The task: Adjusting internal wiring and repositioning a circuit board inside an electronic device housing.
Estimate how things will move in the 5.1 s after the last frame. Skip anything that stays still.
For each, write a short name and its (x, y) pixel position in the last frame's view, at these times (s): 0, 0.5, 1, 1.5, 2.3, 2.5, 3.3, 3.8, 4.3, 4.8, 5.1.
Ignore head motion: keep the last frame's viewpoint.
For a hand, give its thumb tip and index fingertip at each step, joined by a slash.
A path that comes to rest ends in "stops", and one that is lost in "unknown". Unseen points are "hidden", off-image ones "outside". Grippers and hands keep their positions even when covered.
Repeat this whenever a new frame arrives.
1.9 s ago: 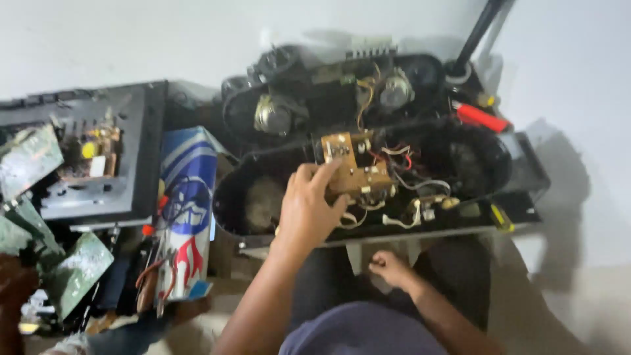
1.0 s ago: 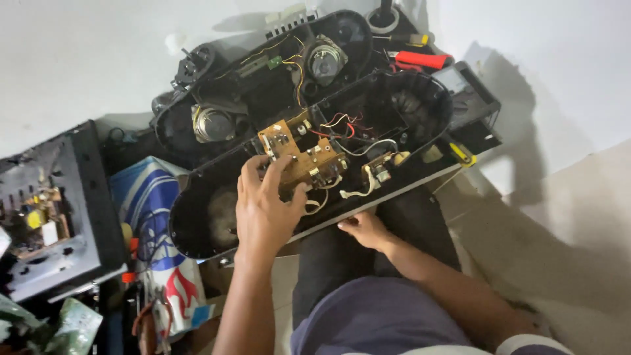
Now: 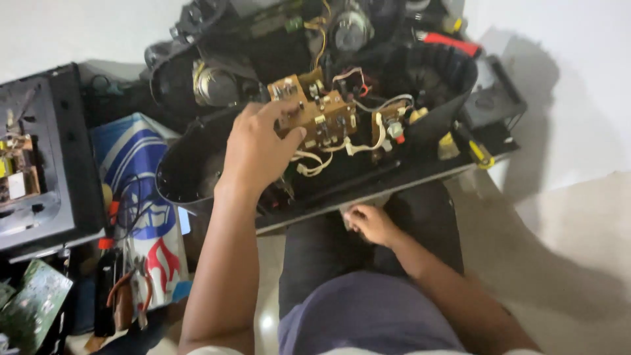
black boombox housing half with circuit board: (317, 126) (298, 129) (311, 129) (320, 134) stops
left hand: (298, 132)/(291, 108) (301, 134)/(295, 119) (302, 150)/(298, 118) (309, 150)/(301, 112) (309, 148)/(299, 117) (313, 149)/(301, 115) (318, 151)/(303, 116) (319, 152)/(304, 121) (319, 153)/(304, 118) (317, 154)/(298, 114) (318, 153)/(299, 116)
right hand: (346, 214)/(347, 220) (356, 222)/(358, 222) (356, 214)/(359, 218) (358, 207)/(358, 220) (362, 205)/(359, 221) (363, 204)/(358, 217) (366, 208)/(360, 215) (366, 204)/(360, 215) (364, 207)/(358, 213) (367, 203)/(362, 217) (367, 203)/(360, 214)

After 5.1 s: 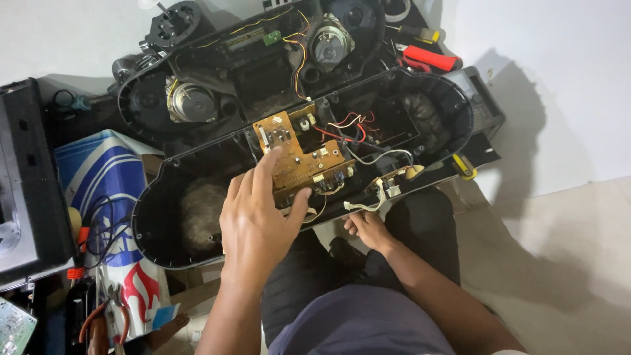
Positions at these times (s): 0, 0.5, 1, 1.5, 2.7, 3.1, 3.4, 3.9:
black boombox housing half with circuit board: (307, 167) (298, 165) (283, 166) (280, 171) (267, 184) (269, 184) stops
left hand: (305, 190)/(280, 152) (301, 192)/(280, 155) (294, 191)/(270, 157) (288, 193)/(267, 158) (284, 196)/(265, 163) (284, 197)/(265, 163) (283, 203)/(265, 167) (282, 203)/(265, 168)
right hand: (352, 213)/(345, 223) (354, 224)/(352, 224) (403, 226)/(415, 235) (399, 99)/(399, 87) (337, 52)/(334, 52) (335, 57)/(332, 57) (338, 60)/(333, 60) (340, 63)/(333, 58)

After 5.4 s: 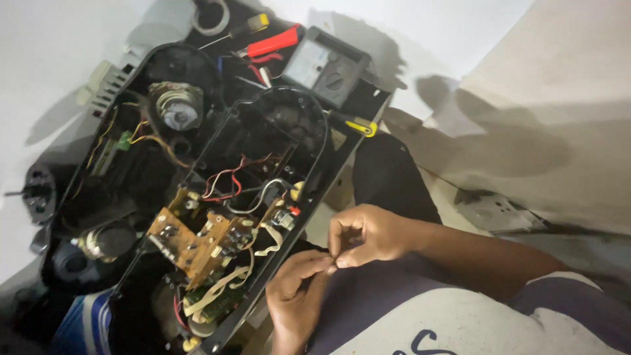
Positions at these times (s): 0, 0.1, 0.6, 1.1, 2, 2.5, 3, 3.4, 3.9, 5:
small metal screw: (333, 261) (336, 259) (345, 255) (285, 225) (177, 172) (198, 172) (192, 172) (190, 171) (188, 170) (195, 176)
left hand: (332, 273)/(331, 266) (334, 270)/(333, 258) (335, 273)/(333, 263) (204, 240)/(192, 246) (173, 182)/(168, 173) (191, 181)/(186, 172) (183, 182)/(181, 172) (183, 179)/(181, 172) (180, 180)/(181, 171) (189, 183)/(186, 178)
right hand: (344, 266)/(340, 257) (345, 263)/(341, 251) (359, 255)/(357, 240) (369, 213)/(364, 204) (378, 180)/(376, 179) (380, 177)/(378, 176) (380, 180)/(377, 179) stops

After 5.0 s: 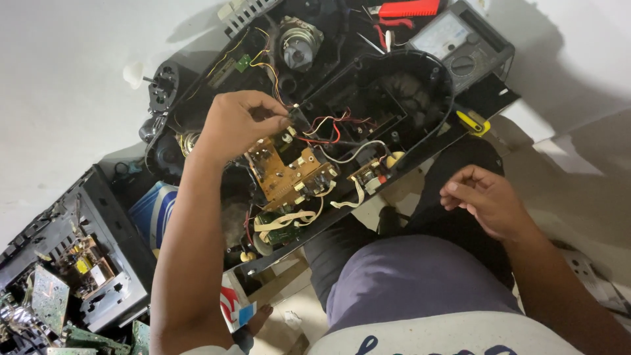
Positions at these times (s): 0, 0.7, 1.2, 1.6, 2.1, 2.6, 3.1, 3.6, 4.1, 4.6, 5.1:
long yellow and black screwdriver: (462, 116) (462, 116) (462, 116) (462, 116) (462, 116) (472, 118) (475, 116) (549, 133) (588, 130) (621, 136) (595, 94)
left hand: (285, 123)/(282, 117) (276, 120)/(279, 114) (278, 120)/(279, 116) (279, 123)/(279, 121) (279, 125)/(278, 120) (281, 129)/(279, 119) (277, 126)/(280, 117) (269, 125)/(280, 121) (278, 117)/(288, 106) (270, 127)/(278, 119) (265, 137)/(274, 127)
right hand: (455, 190)/(451, 188) (454, 189)/(450, 189) (451, 191)/(447, 191) (451, 191)/(447, 191) (449, 190)/(445, 191) (462, 132)/(476, 125) (478, 125)/(494, 108) outside outside outside (545, 102)/(594, 75)

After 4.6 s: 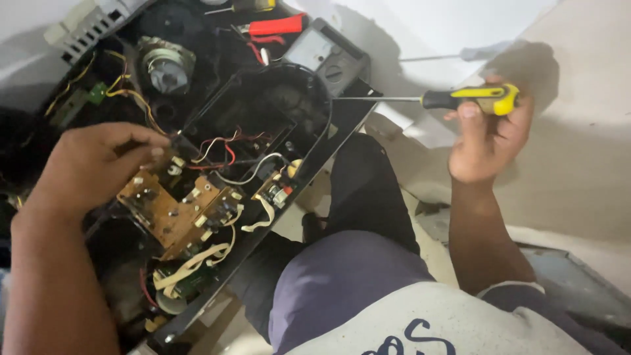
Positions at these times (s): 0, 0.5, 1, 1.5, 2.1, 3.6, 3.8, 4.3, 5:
long yellow and black screwdriver: (436, 100) (380, 71) (383, 62) (392, 40) (403, 43) (485, 130) (374, 160) (378, 137) (387, 127)
small metal screw: hidden hidden hidden hidden hidden hidden hidden (86, 151) (136, 144)
left hand: (149, 155)/(157, 145) (145, 167)/(154, 154) (136, 155)/(134, 146) (179, 70)/(178, 61) (252, 50)/(256, 48) (75, 186)/(70, 187) (70, 184)/(56, 178) (79, 165)/(77, 152) (126, 153)/(136, 147)
right hand: (472, 108)/(489, 83) (395, 85)/(420, 58) (403, 81)/(426, 54) (428, 54)/(448, 28) (447, 58)/(462, 41) (502, 124)/(517, 121) (391, 147)/(384, 139) (369, 170)/(362, 165) (379, 164)/(368, 161)

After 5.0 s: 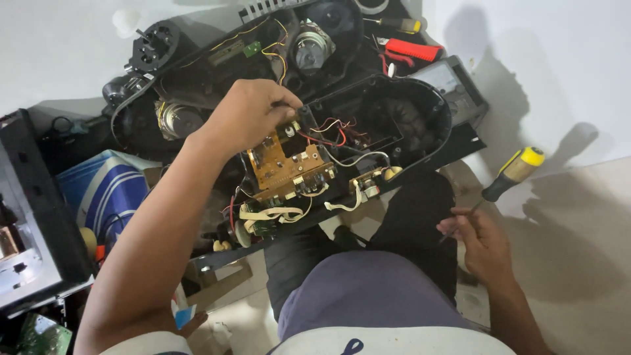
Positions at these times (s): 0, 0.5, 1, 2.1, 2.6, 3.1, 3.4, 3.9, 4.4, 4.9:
long yellow and black screwdriver: (492, 191) (491, 187) (487, 182) outside outside outside outside (341, 48) (335, 65) (328, 69)
small metal screw: (299, 109) (300, 111) (302, 109) (301, 106) (299, 105) (296, 110) (294, 99) (322, 133) (321, 148) (322, 147)
left hand: (289, 113)/(296, 111) (292, 113)/(295, 113) (292, 115)/(298, 109) (292, 115)/(297, 103) (293, 115)/(293, 107) (288, 116)/(285, 112) (286, 104)/(283, 102) (309, 140)/(306, 129) (317, 153)/(309, 143) (312, 150)/(308, 145)
right hand: (465, 221)/(452, 213) (464, 218)/(454, 212) (461, 218)/(453, 209) (341, 59)/(347, 42) (304, 60)/(304, 47) (331, 37)/(336, 26) (361, 32)/(361, 18) (346, 132)/(335, 116) (335, 147)/(332, 136) (331, 151)/(326, 143)

